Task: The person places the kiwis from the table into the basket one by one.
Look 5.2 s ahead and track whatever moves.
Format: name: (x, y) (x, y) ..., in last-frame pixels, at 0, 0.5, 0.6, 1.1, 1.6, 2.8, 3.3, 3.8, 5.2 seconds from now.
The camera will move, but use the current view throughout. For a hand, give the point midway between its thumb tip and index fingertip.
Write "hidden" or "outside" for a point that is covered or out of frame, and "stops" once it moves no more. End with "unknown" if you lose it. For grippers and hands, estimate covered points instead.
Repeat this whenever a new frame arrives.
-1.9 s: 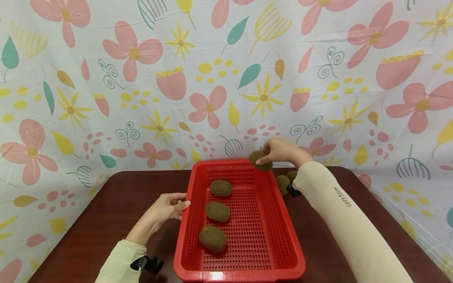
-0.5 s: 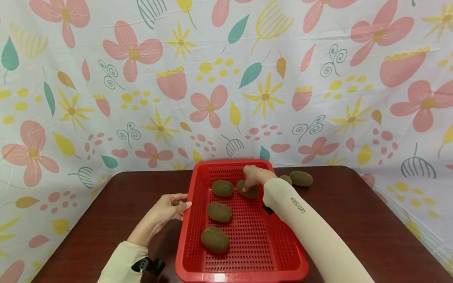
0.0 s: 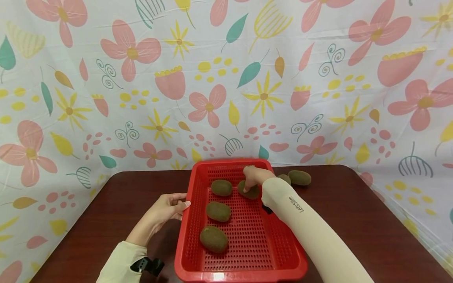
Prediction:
brown kiwi: (283, 181) (283, 181) (283, 181) (283, 181) (283, 181) (282, 184) (280, 184) (283, 182) (285, 163)
right hand: (251, 185) (254, 181) (255, 180) (261, 161) (285, 167) (288, 180) (288, 185) (290, 179) (291, 159)

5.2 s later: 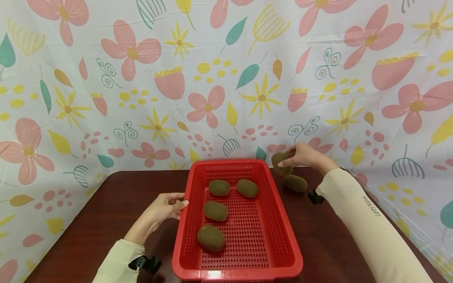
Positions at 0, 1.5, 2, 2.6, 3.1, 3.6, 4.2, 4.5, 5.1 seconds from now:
brown kiwi: (282, 164) (238, 185) (237, 199) (240, 206) stops
right hand: (288, 160) (243, 182) (241, 196) (244, 202) (244, 197) (248, 180) (281, 164) (296, 170) (300, 176)

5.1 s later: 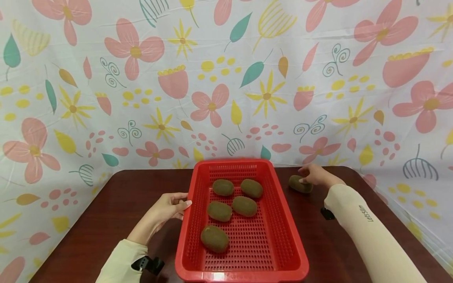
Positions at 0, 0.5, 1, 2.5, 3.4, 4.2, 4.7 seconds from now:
brown kiwi: (300, 184) (301, 185) (298, 181) (266, 161) (240, 191) (241, 222) (243, 234)
right hand: (306, 177) (306, 183) (304, 179) (271, 159) (244, 189) (243, 220) (243, 229)

